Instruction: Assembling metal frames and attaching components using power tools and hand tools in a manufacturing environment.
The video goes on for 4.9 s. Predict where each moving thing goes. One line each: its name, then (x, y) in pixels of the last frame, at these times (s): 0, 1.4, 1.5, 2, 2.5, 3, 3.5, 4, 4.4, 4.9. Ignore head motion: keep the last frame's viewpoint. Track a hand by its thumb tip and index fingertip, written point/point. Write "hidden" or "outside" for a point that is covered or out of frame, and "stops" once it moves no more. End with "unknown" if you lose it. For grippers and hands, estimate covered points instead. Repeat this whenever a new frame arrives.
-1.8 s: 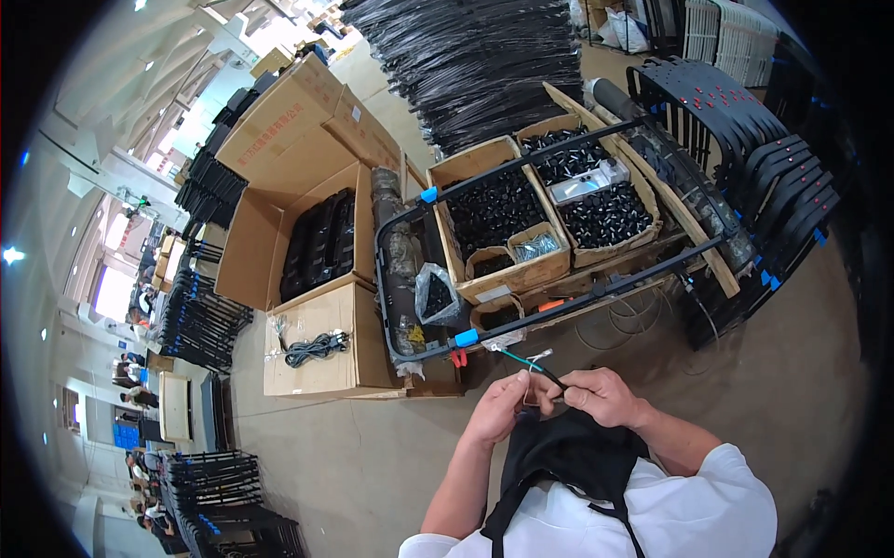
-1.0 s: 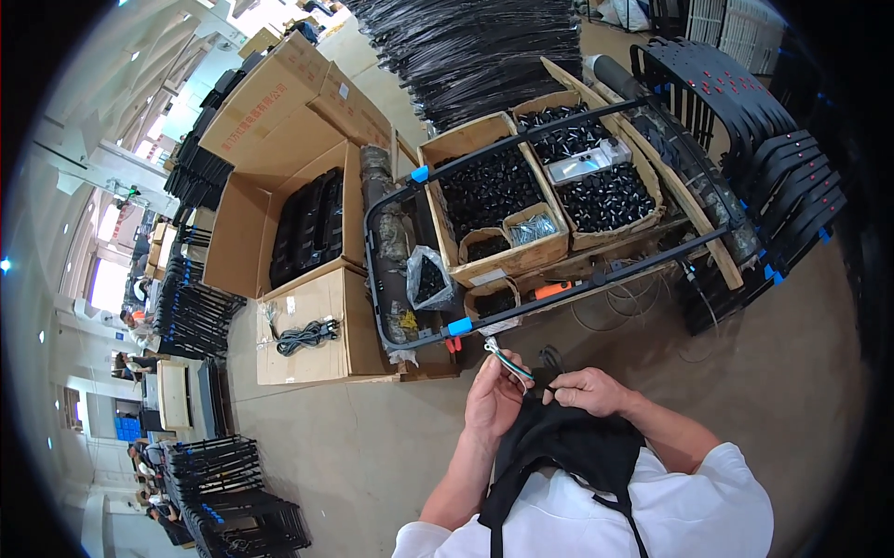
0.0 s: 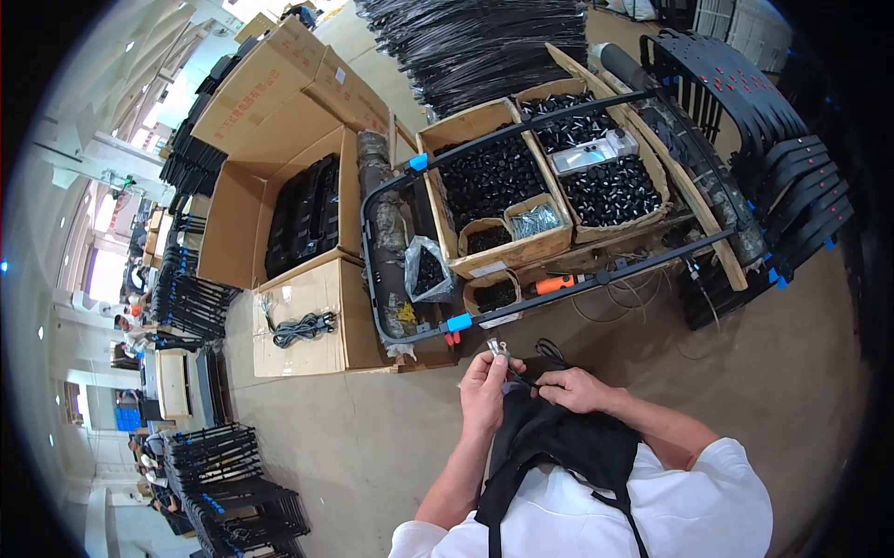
black power cord with exposed wires: (531, 384) (460, 372) (457, 369) (443, 364) (446, 367) (439, 371) (441, 373) (438, 368) (436, 338) (432, 336)
left hand: (499, 357)/(507, 357) (435, 348)/(446, 349) (436, 344)/(445, 348) (418, 357)/(423, 358) (459, 383)/(467, 381) (445, 378)/(461, 391) (443, 384)/(458, 400) (441, 381)/(451, 380) (438, 349)/(446, 351) (439, 349)/(447, 350)
right hand: (543, 395)/(536, 397) (469, 380)/(472, 377) (466, 378)/(469, 376) (450, 366)/(456, 375) (439, 368)/(444, 373) (441, 311)/(454, 311) (428, 320)/(436, 328) (427, 281)/(432, 294) (415, 268)/(426, 272) (404, 295)/(410, 295)

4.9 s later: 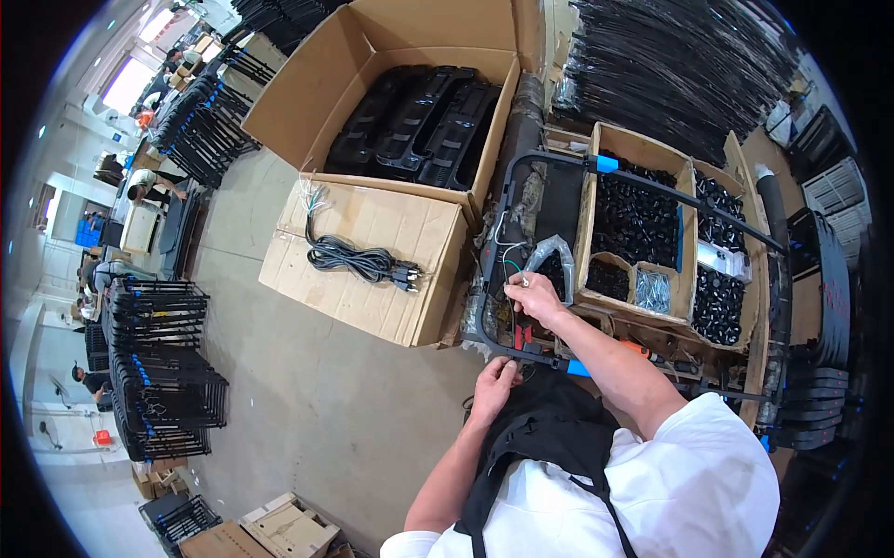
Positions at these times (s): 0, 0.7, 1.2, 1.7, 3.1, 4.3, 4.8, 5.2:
small black strain relief clip: hidden hidden hidden hidden hidden (544, 378) (526, 359) (519, 358)
right hand: (505, 288)/(508, 290) (549, 270)/(540, 267) (547, 295)/(542, 284) (548, 287)/(552, 279) (546, 274)/(549, 277) (547, 385)/(544, 379) (529, 357)/(524, 360) (527, 364)/(519, 366)

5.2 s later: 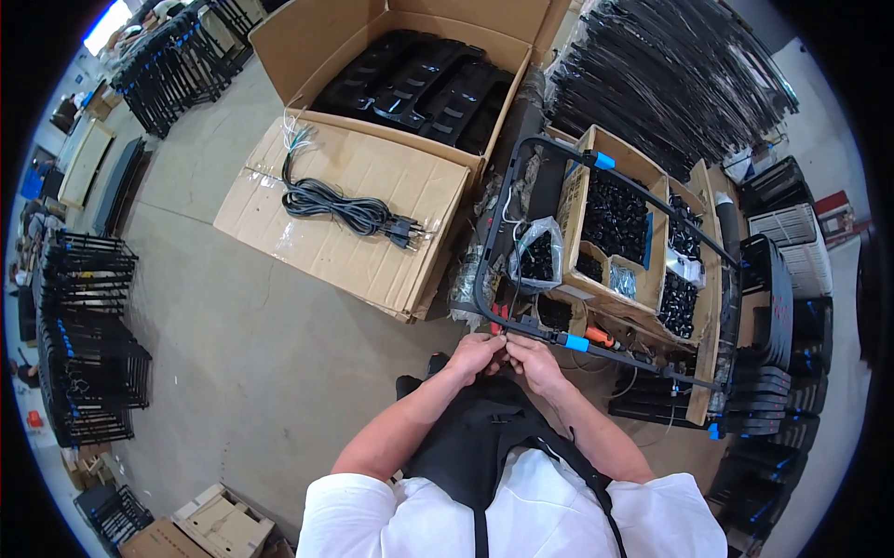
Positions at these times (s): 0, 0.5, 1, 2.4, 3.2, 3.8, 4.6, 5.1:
black power cord with exposed wires: (504, 331) (494, 339) (496, 344) (492, 344) (485, 346) (478, 337) (464, 322) (475, 324)
red-handled pliers: (499, 314) (499, 314) (499, 314) (499, 314) (499, 315) (526, 374) (501, 363) (506, 371)
left hand: (504, 338)/(506, 349) (492, 350)/(488, 346) (491, 352)/(494, 351) (485, 352)/(492, 354) (481, 353)/(483, 359) (487, 341)/(493, 350) (485, 331)/(484, 343) (485, 330)/(485, 333)
right hand: (512, 341)/(502, 343) (498, 345)/(490, 336) (505, 345)/(501, 337) (495, 349)/(496, 343) (486, 328)/(507, 307) (513, 392)/(521, 382) (498, 389)/(508, 351) (495, 393)/(519, 352)

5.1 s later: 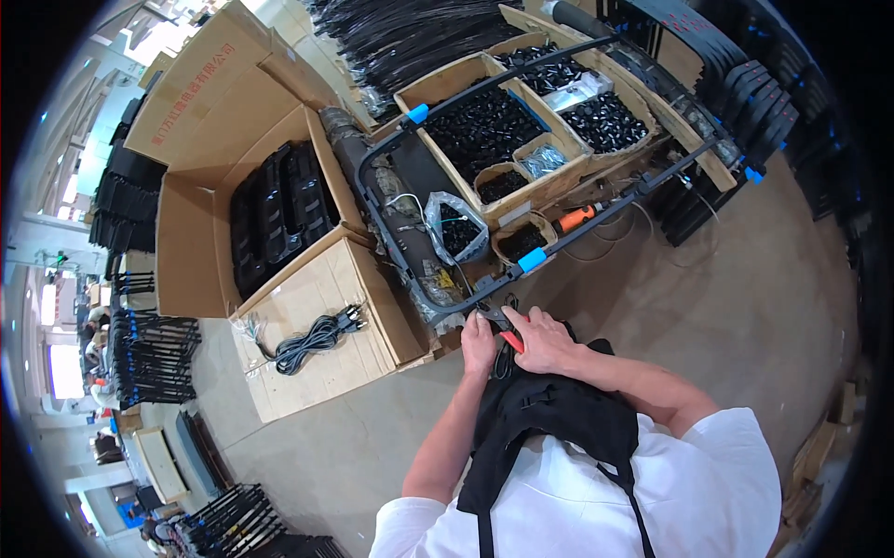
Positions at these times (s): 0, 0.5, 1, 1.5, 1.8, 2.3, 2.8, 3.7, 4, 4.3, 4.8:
black power cord with exposed wires: (482, 310) (493, 333) stops
red-handled pliers: (507, 333) (500, 339) (495, 336) (497, 325) (490, 339) (503, 329) (525, 309) (494, 283) stops
long black molded plastic panel: (247, 237) (247, 237) (247, 237) (247, 237) (247, 237) (247, 237) (247, 237) (247, 237) (247, 237) (244, 240) (221, 237)
left hand: (479, 314)/(485, 314) (465, 279)/(453, 283) (473, 275)/(464, 286) (471, 273)/(462, 284) (470, 272)/(462, 283) (469, 273)/(461, 284) (464, 272)/(458, 287) (455, 271)/(449, 264) (301, 254)/(296, 251) (275, 275)/(264, 272) (182, 258)/(179, 263)
right hand: (523, 353)/(511, 307) (512, 353)/(500, 314) (498, 349)/(496, 318) (496, 345)/(496, 316) (501, 353)/(502, 312) (521, 357)/(508, 318) (526, 326)/(533, 318) (521, 307)/(514, 280) (574, 308)/(572, 296) (592, 325)/(593, 314) (570, 271)/(567, 254)

